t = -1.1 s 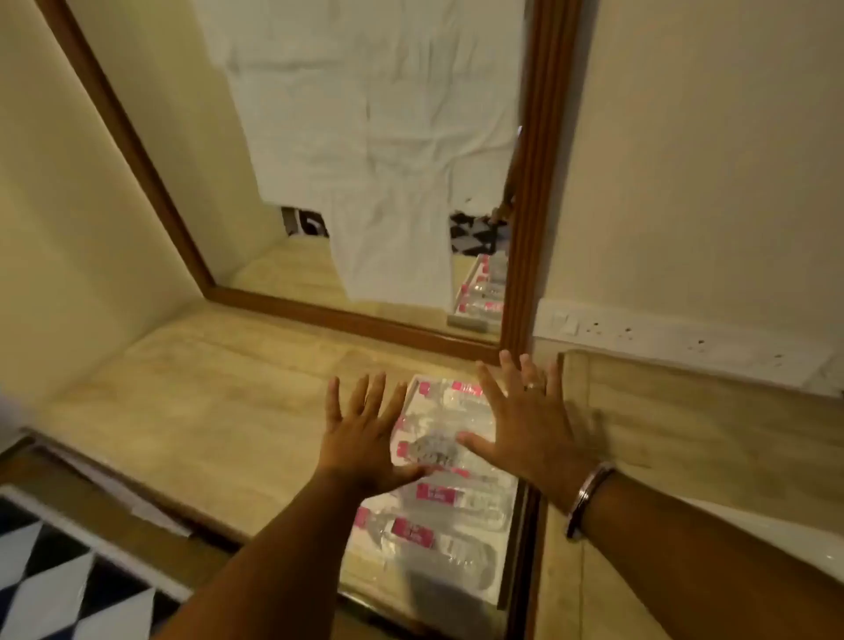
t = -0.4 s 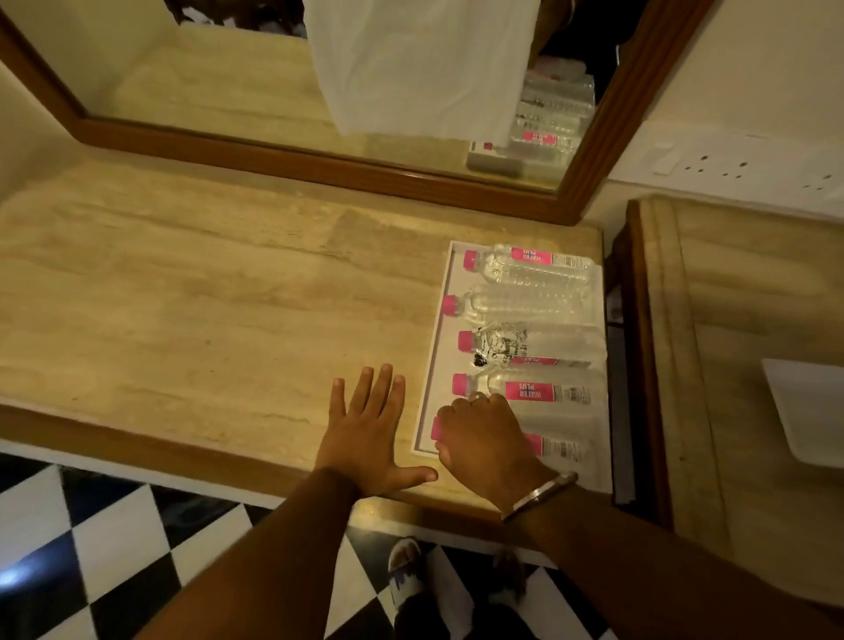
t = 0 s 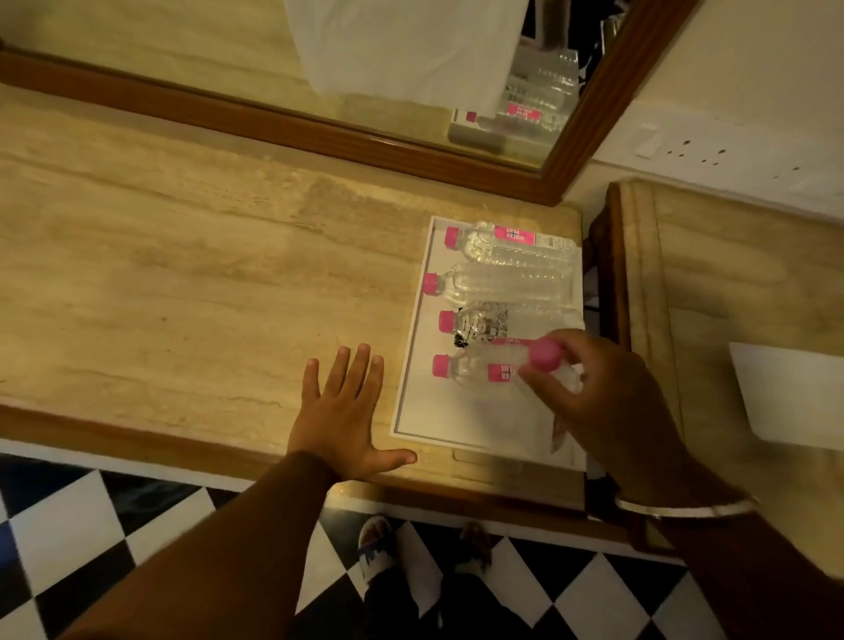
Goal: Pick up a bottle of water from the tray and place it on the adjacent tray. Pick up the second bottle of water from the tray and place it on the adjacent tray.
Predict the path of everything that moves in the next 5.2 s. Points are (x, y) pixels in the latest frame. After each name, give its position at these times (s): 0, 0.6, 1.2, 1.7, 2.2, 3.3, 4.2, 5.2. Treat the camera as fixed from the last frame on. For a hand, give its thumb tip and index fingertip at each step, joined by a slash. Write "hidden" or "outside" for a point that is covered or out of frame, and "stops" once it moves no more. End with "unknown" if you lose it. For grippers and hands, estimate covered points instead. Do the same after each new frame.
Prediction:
clear water bottle with pink cap: (554, 389) (627, 406) outside outside outside hidden outside outside
clear water bottle with pink cap: (498, 369) (498, 369) (498, 369) (498, 369) (498, 369) (515, 371) (542, 366) outside
left hand: (413, 455)/(374, 364) (430, 460)/(373, 350) (827, 505)/(741, 370) (789, 490)/(712, 377) (784, 489)/(710, 376) (407, 443)/(376, 345) (405, 446)/(373, 354) (804, 519)/(715, 383)
right hand: (522, 367)/(535, 345) (661, 380)/(692, 368) outside outside outside (441, 396)/(448, 363) (538, 328)/(566, 297) outside

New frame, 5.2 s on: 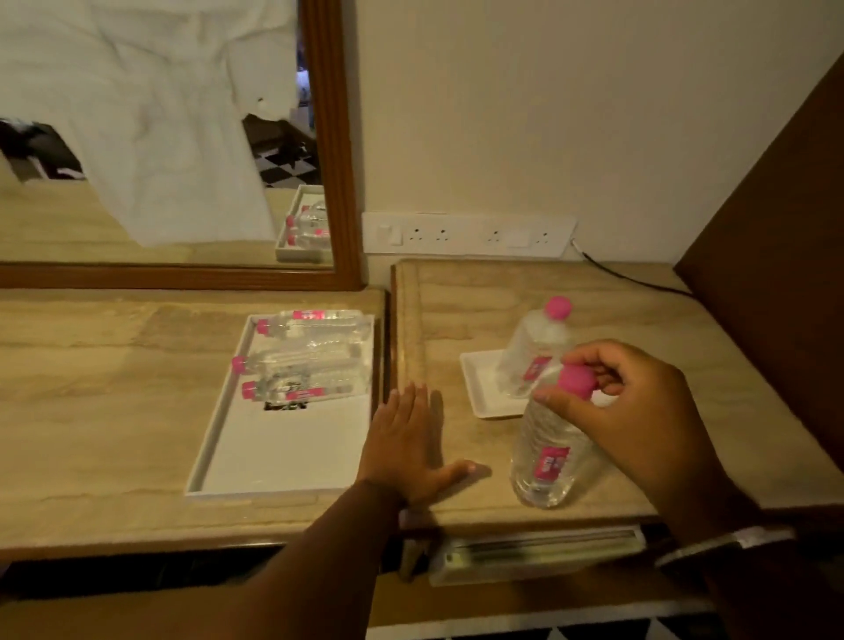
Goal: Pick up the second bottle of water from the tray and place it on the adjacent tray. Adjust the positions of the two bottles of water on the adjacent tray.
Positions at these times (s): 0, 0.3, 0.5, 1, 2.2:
clear water bottle with pink cap: (533, 351) (533, 351) (533, 351) (533, 351) (502, 352)
clear water bottle with pink cap: (553, 441) (631, 404) (618, 364) (586, 350) (572, 350)
left hand: (478, 462)/(422, 380) (504, 462)/(438, 394) (504, 463)/(437, 394) (503, 461)/(436, 392) (506, 398)/(496, 351)
right hand: (537, 395)/(559, 357) (639, 374)/(650, 342) (626, 330)/(641, 305) (592, 319)/(610, 299) (574, 390)/(571, 354)

